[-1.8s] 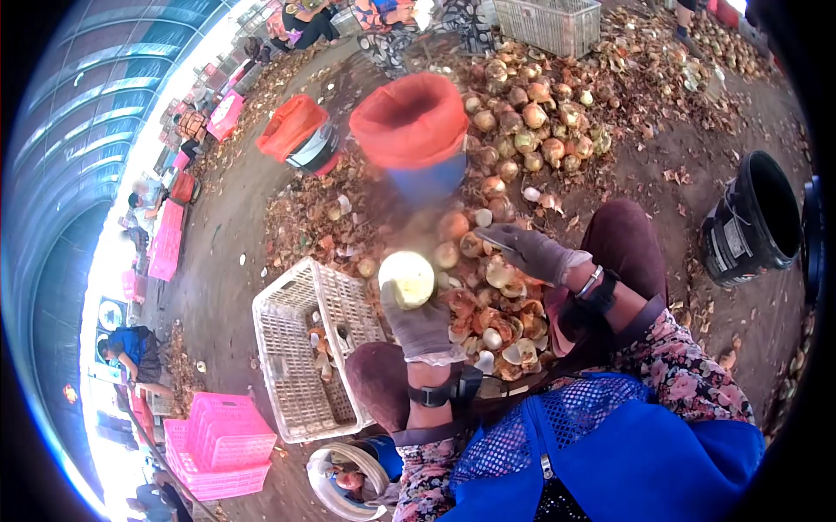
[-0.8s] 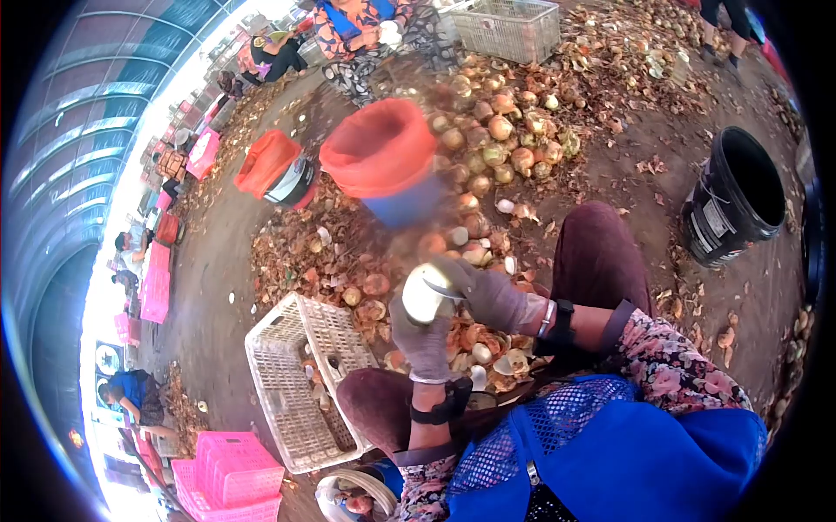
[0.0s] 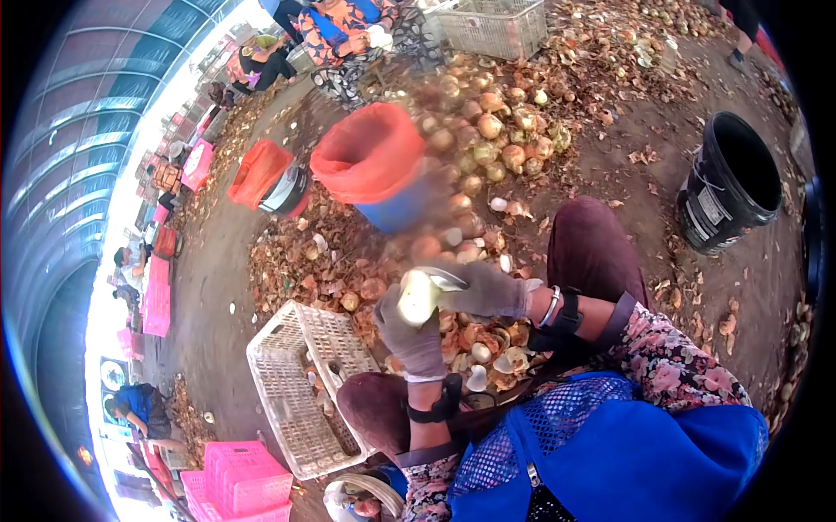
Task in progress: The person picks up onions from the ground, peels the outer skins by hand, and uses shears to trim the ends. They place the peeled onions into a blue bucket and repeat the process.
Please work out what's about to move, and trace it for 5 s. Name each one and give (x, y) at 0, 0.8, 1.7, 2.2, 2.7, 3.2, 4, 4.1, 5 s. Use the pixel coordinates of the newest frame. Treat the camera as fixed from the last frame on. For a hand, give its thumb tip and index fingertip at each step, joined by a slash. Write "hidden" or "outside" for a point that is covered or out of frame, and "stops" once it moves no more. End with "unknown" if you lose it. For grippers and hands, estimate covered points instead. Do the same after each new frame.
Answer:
curved knife: (448, 279) (477, 240) (453, 258) hidden hidden hidden (460, 305) (453, 270) (472, 215)
pale peeled onion: (418, 298) (414, 301) (423, 303) (435, 299) (433, 299) (382, 308) (364, 315) (371, 313) (341, 174)
left hand: (435, 299)/(401, 287) (439, 305)/(399, 292) (443, 306)/(405, 287) (450, 302)/(412, 290) (451, 303)/(412, 287) (388, 315)/(373, 292) (345, 324)/(368, 292) (355, 320)/(372, 295) (352, 333)/(351, 315)
right hand: (440, 297)/(420, 262) (480, 246)/(463, 223) (446, 281)/(435, 275) (445, 297)/(434, 261) (445, 299)/(433, 270) (483, 293)/(477, 284) (458, 323)/(453, 311) (445, 293)/(443, 292) (453, 228)/(447, 223)

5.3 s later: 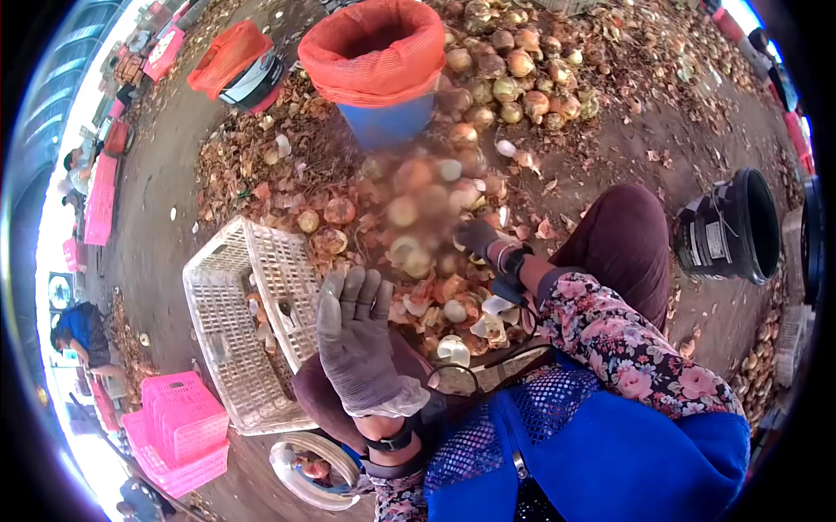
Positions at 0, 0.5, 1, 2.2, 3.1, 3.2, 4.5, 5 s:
curved knife: (461, 240) hidden hidden (438, 207) (478, 278) (475, 273) (551, 197) (640, 155)
large orange-skinned onion: hidden hidden hidden (444, 283) (420, 294) (427, 291) (479, 299) (471, 307)
left hand: (318, 305)/(336, 272) (311, 310)/(332, 275) (320, 313)/(336, 281) (445, 259)/(435, 232) (452, 290)/(381, 261) (446, 290)/(385, 262) (459, 299)/(459, 262) (481, 338)/(464, 249)
right hand: (454, 238)/(456, 233) (528, 217)/(530, 214) (462, 233)/(449, 222) (449, 251)/(434, 229) (480, 279)/(452, 244) (483, 268)/(452, 235) (515, 235)/(523, 262) (607, 152)/(594, 173)

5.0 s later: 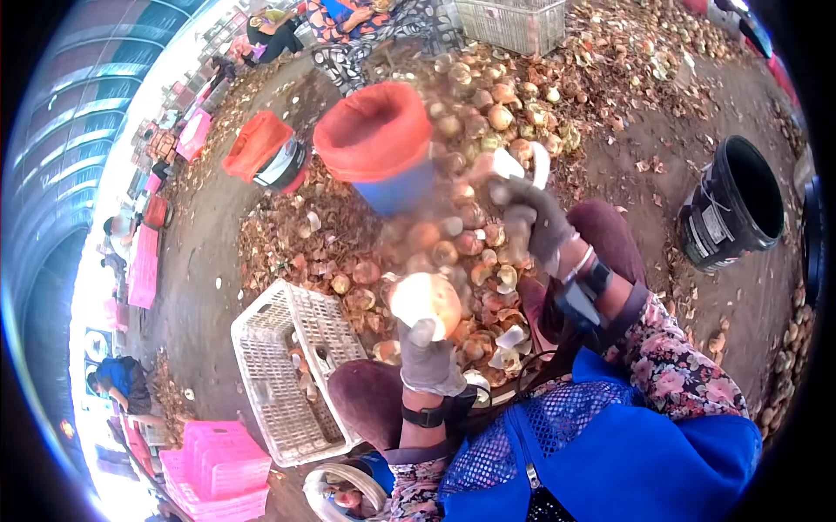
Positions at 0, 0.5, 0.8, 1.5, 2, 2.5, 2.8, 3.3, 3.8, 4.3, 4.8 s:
curved knife: (539, 170) (457, 256) (450, 287) (435, 280) (438, 288) (469, 256) (529, 172) (451, 291) (467, 247) (456, 271) (463, 260)
large orange-skinned onion: (426, 305) (419, 272) (406, 290) (422, 297) (421, 299) (432, 292) (440, 298) (432, 295) (427, 294) (441, 295) (432, 290)
left hand: (424, 319)/(425, 271) (435, 299)/(403, 262) (436, 295)/(389, 277) (455, 298)/(401, 282) (409, 308)/(417, 278) (423, 305)/(425, 275) (446, 309)/(429, 275) (454, 297)/(423, 282) (448, 296)/(413, 273) (464, 303)/(429, 277) (448, 293)/(414, 279)
right hand: (511, 177)/(504, 196) (451, 273)/(435, 255) (457, 291)/(429, 256) (437, 298)/(425, 283) (440, 301)/(435, 299) (452, 283)/(436, 253) (479, 222)/(470, 218) (460, 295)/(441, 263) (468, 288)/(448, 278) (460, 290)/(447, 274) (459, 294)/(453, 274)

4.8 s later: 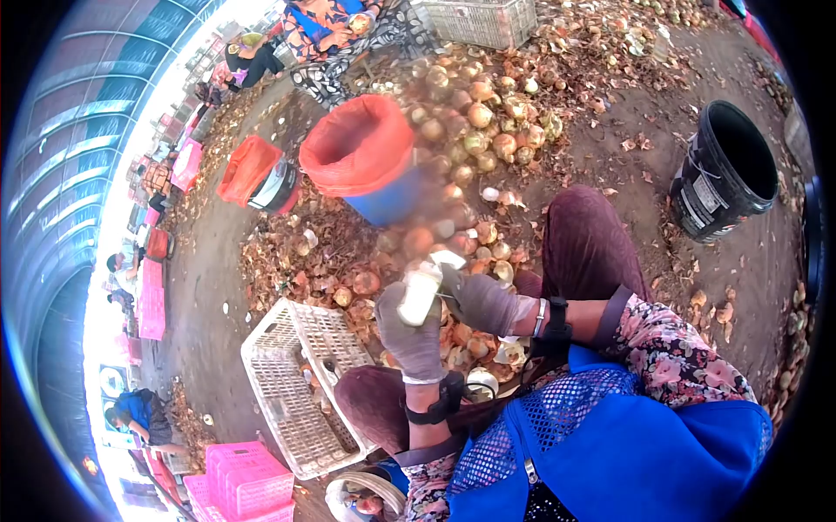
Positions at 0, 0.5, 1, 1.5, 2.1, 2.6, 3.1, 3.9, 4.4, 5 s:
curved knife: (448, 262) (443, 262) (469, 229) (461, 254) (458, 246) (445, 276) (449, 262) (460, 248) (454, 265) (464, 230)
left hand: (435, 296)/(401, 286) (444, 299)/(409, 284) (445, 308)/(404, 282) (445, 299)/(411, 285) (439, 308)/(409, 281) (452, 310)/(417, 287) (459, 322)/(412, 290) (455, 315)/(417, 291) (454, 296)/(421, 282) (453, 305)/(422, 277)
right hand: (447, 296)/(440, 277) (443, 287)/(436, 275) (446, 258)/(445, 272) (442, 280)/(440, 274) (450, 266)/(436, 248) (444, 295)/(427, 276) (456, 298)/(444, 294) (453, 280)/(463, 283) (444, 283)/(443, 261) (436, 266)/(445, 280)

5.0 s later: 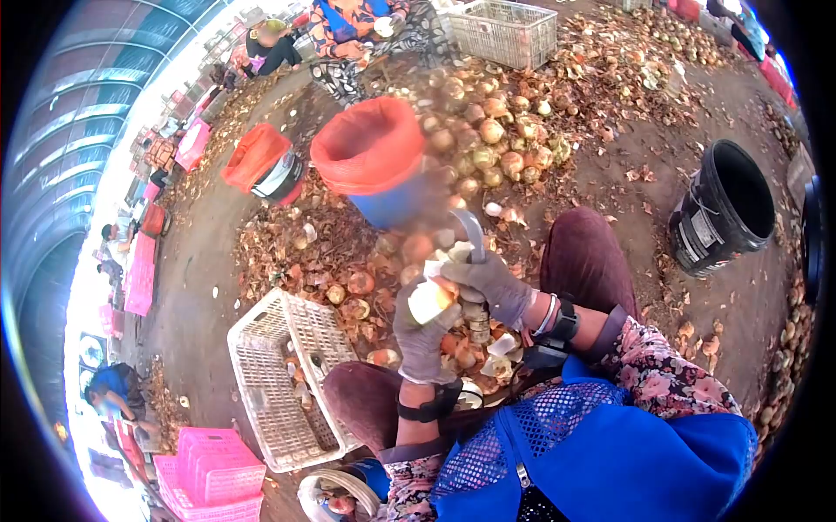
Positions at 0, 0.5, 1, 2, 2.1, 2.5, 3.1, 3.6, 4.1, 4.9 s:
curved knife: (473, 236) (533, 180) (456, 282) (429, 232) (427, 228) (420, 216) (427, 260) (430, 287) (383, 273) (420, 307)
large orange-skinned onion: (432, 299) (392, 303) (421, 301) (436, 304) (415, 256) (364, 141) hidden hidden hidden hidden
yellowish-brown onion: hidden hidden hidden hidden (420, 318) (420, 318) (421, 321) (422, 307) (389, 306) (393, 314)
left hand: (455, 308)/(426, 278) (388, 305)/(378, 284) (453, 299)/(412, 277) (415, 305)/(380, 284) (384, 310)/(358, 293) (333, 334)/(328, 318) (321, 347)/(330, 329) (326, 346)/(333, 329) (393, 317)/(381, 294) (399, 314)/(373, 304)
right hand: (442, 268)/(450, 283) (506, 199)/(497, 209) (445, 297)/(440, 284) (447, 274)/(429, 303) (425, 240)/(406, 247) (405, 242)/(406, 245) (428, 323)/(415, 315) (425, 305)/(426, 294) (378, 274)/(371, 286) (429, 305)/(405, 280)

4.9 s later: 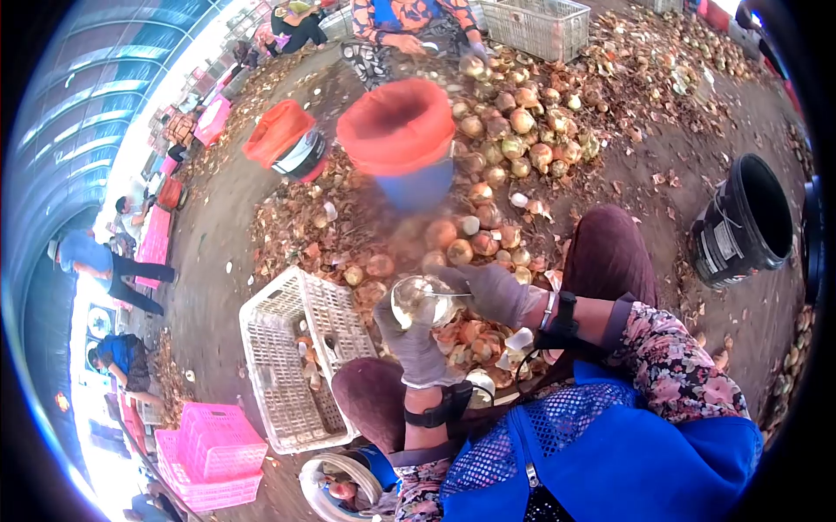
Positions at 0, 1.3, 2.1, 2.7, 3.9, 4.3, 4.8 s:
curved knife: (448, 295) (456, 291) (451, 270) (465, 282) (494, 281) (480, 278) (489, 262)
yellowish-brown onion: (423, 301) (453, 290) (433, 286) (433, 290) (433, 314) hidden hidden
left hand: (429, 302)/(401, 289) (449, 296)/(436, 277) (421, 299)/(430, 270) (455, 304)/(418, 277) (444, 321)/(424, 307) (454, 334)/(447, 331) (435, 273)/(423, 266)
right hand: (458, 293)/(435, 266) (459, 293)/(455, 260) (454, 283)/(438, 281) (460, 289)/(442, 251) (510, 298)/(495, 283) (504, 278)/(487, 268) (503, 263)/(495, 250)

